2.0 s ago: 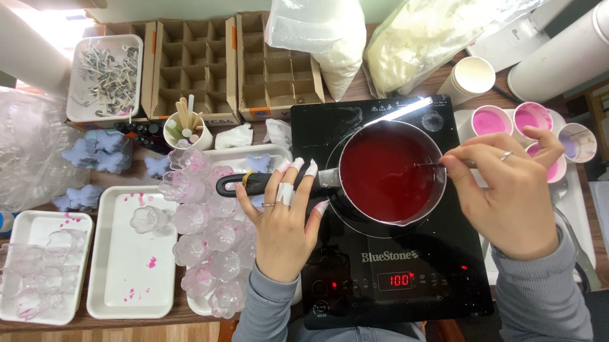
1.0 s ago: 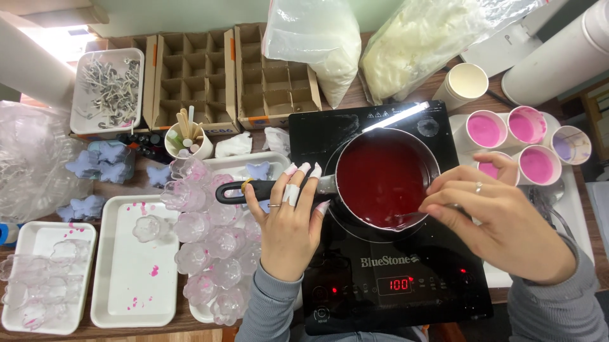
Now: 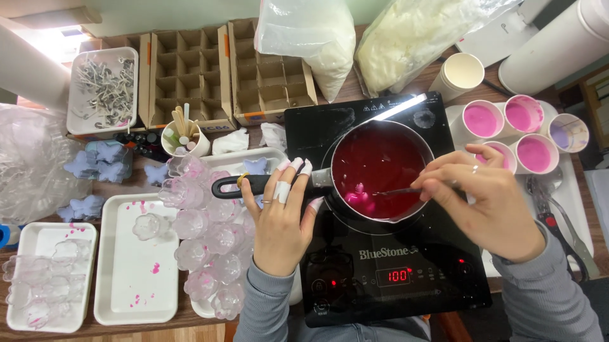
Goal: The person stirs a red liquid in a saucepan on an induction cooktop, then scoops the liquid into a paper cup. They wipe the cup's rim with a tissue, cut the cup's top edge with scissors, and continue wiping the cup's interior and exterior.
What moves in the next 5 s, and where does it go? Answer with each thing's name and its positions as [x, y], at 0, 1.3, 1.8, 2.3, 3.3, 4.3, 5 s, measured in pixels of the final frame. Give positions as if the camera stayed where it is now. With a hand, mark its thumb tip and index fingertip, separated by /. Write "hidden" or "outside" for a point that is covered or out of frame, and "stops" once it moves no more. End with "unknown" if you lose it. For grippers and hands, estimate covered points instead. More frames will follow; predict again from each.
long metal spoon: [402, 191] [425, 177] [427, 188] [412, 182] [387, 206] [426, 172] [417, 160]
left hand: [317, 202]/[304, 171] [312, 206]/[303, 174] [314, 205]/[303, 174] [315, 206]/[304, 173] [317, 207]/[309, 182] [318, 210]/[313, 187] [325, 214]/[322, 192]
right hand: [427, 184]/[422, 190] [448, 169]/[443, 174] [468, 169]/[454, 176] [420, 195]/[421, 186] [381, 231]/[387, 223] [465, 172]/[465, 166] [445, 142]/[444, 140]

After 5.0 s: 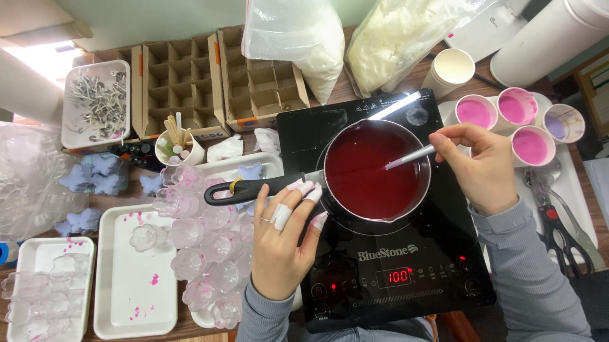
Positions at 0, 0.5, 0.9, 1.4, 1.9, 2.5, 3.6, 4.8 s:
paper cup with purple wax: [562, 123] [562, 123] [562, 123] [562, 123] [562, 123] [562, 123] [571, 118] [419, 184]
left hand: [320, 216]/[314, 194] [341, 221]/[338, 198] [342, 223]/[339, 200] [345, 223]/[340, 200] [413, 229]/[422, 204] [556, 222]/[566, 195] [541, 156]/[547, 134] [417, 211]/[386, 148]
right hand: [436, 138]/[435, 136] [432, 143]/[431, 138] [431, 143]/[430, 138] [434, 144]/[446, 128] [418, 203]/[415, 180] [535, 201]/[548, 176] [561, 134]/[563, 133] [429, 223]/[442, 211]

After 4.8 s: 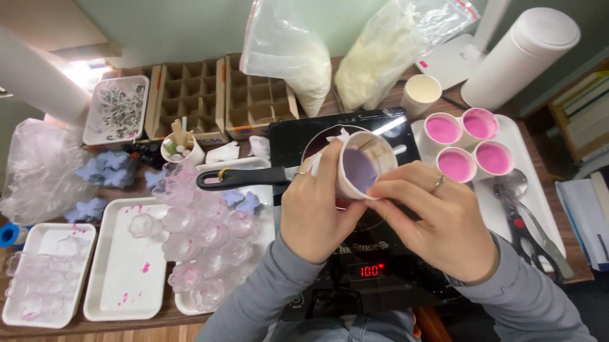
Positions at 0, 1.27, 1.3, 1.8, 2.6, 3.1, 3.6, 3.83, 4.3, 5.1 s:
long metal spoon: [398, 150] [398, 150] [398, 150] [398, 150] [370, 156] [344, 172] [383, 151] [390, 158] [409, 163] [368, 179]
paper cup with purple wax: [362, 166] [331, 144] [331, 144] [321, 145] [317, 149] [301, 147] [306, 153] [306, 157] [309, 154] [318, 157]
left hand: [369, 197]/[339, 139] [318, 149]/[325, 120] [317, 149]/[324, 121] [306, 152]/[309, 117] [311, 172]/[295, 122] [312, 169]/[278, 114] [315, 168]/[292, 131] [309, 165]/[293, 132] [310, 164]/[295, 132] [323, 166]/[307, 130]
right hand: [371, 201]/[379, 188] [335, 181]/[334, 167] [334, 180]/[334, 168] [372, 147]/[375, 132] [384, 154]/[391, 143] [348, 181]/[340, 171] [410, 147]/[407, 143] [407, 154]/[407, 154] [496, 190]/[474, 170] [408, 203]/[408, 192]

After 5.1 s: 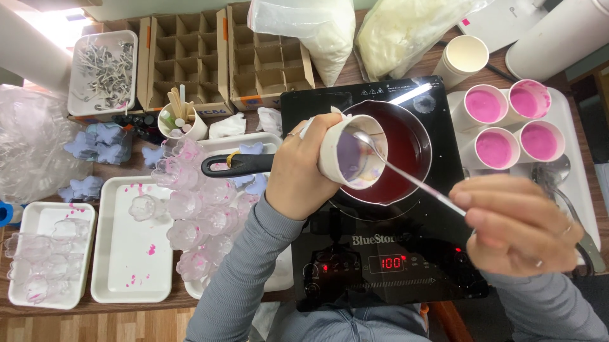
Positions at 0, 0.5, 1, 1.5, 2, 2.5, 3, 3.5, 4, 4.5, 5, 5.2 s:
long metal spoon: [423, 187] [399, 185] [435, 170] [443, 169] [448, 152] [411, 163] [415, 165] [415, 162] [409, 152] [417, 145] [410, 142] [409, 141]
paper cup with purple wax: [353, 152] [352, 149] [355, 165] [357, 182] [348, 152] [346, 145] [345, 152] [351, 150] [346, 134] [340, 134] [331, 131] [330, 131]
left hand: [356, 160]/[341, 118] [367, 168]/[341, 120] [368, 186]/[352, 133] [368, 215]/[367, 153] [367, 182]/[327, 126] [352, 161]/[329, 112] [354, 182]/[337, 118] [350, 191]/[322, 130] [347, 164]/[326, 113] [347, 166]/[326, 111] [339, 159]/[310, 105] [339, 160]/[309, 105]
right hand: [480, 224]/[477, 207] [453, 216]/[456, 213] [514, 185]/[492, 173] [525, 170]/[503, 158] [503, 152]/[495, 141] [435, 175]/[441, 167] [439, 175]/[445, 166] [450, 174]/[441, 155] [430, 167]/[433, 155] [443, 150]/[435, 137] [434, 150]/[439, 145] [430, 148]/[441, 137]

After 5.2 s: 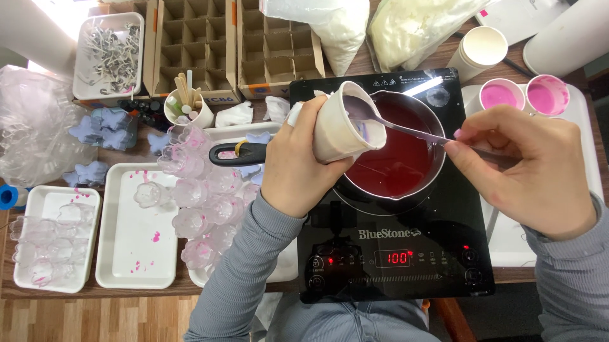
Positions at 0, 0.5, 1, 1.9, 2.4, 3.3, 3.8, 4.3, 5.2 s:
long metal spoon: [430, 138] [428, 138] [426, 138] [429, 137] [453, 125] [428, 169] [440, 159] [445, 163] [432, 141]
paper cup with purple wax: [348, 123] [347, 125] [344, 126] [344, 128] [345, 130] [344, 134] [348, 150] [357, 177] [345, 133]
left hand: [355, 154]/[328, 96] [353, 154]/[326, 98] [353, 154]/[322, 99] [353, 156]/[320, 100] [354, 157]/[324, 104] [361, 157]/[334, 108] [366, 174]/[354, 124] [352, 217]/[374, 155] [357, 152]/[334, 103]
right hand: [452, 146]/[465, 134] [459, 124]/[457, 129] [460, 124]/[459, 118] [462, 121]/[464, 108] [501, 116]/[511, 95] [483, 186]/[477, 181] [502, 171]/[489, 164] [521, 161]/[499, 158] [460, 142]/[470, 143]

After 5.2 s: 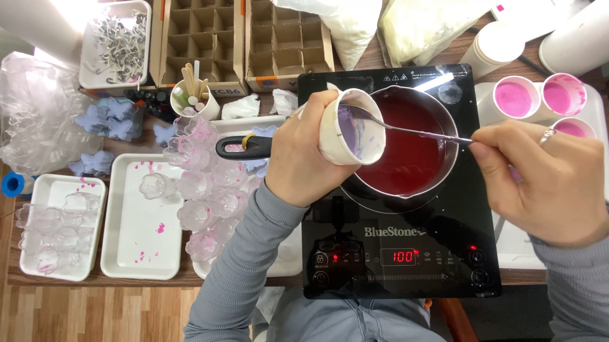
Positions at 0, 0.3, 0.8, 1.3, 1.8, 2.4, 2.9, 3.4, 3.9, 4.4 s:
long metal spoon: [442, 137] [439, 139] [437, 147] [442, 136] [433, 141] [435, 155] [438, 166] [446, 136] [446, 145] [438, 153]
paper cup with purple wax: [352, 127] [351, 131] [351, 146] [352, 123] [354, 117] [351, 145] [352, 164] [365, 106] [366, 119] [356, 128]
left hand: [364, 147]/[341, 96] [359, 154]/[348, 97] [354, 182]/[360, 119] [367, 166]/[342, 96] [368, 141]/[346, 94] [351, 183]/[359, 122] [338, 208]/[372, 146] [313, 93]/[336, 90] [312, 83]/[347, 106] [313, 88]/[339, 112]
right hand: [472, 138]/[482, 140] [471, 138]/[481, 136] [472, 148]/[483, 141] [474, 138]/[484, 136] [467, 146]/[480, 142] [469, 155]/[483, 151] [464, 168]/[478, 157] [480, 148]/[487, 145] [474, 153]/[487, 148] [469, 160]/[483, 157]

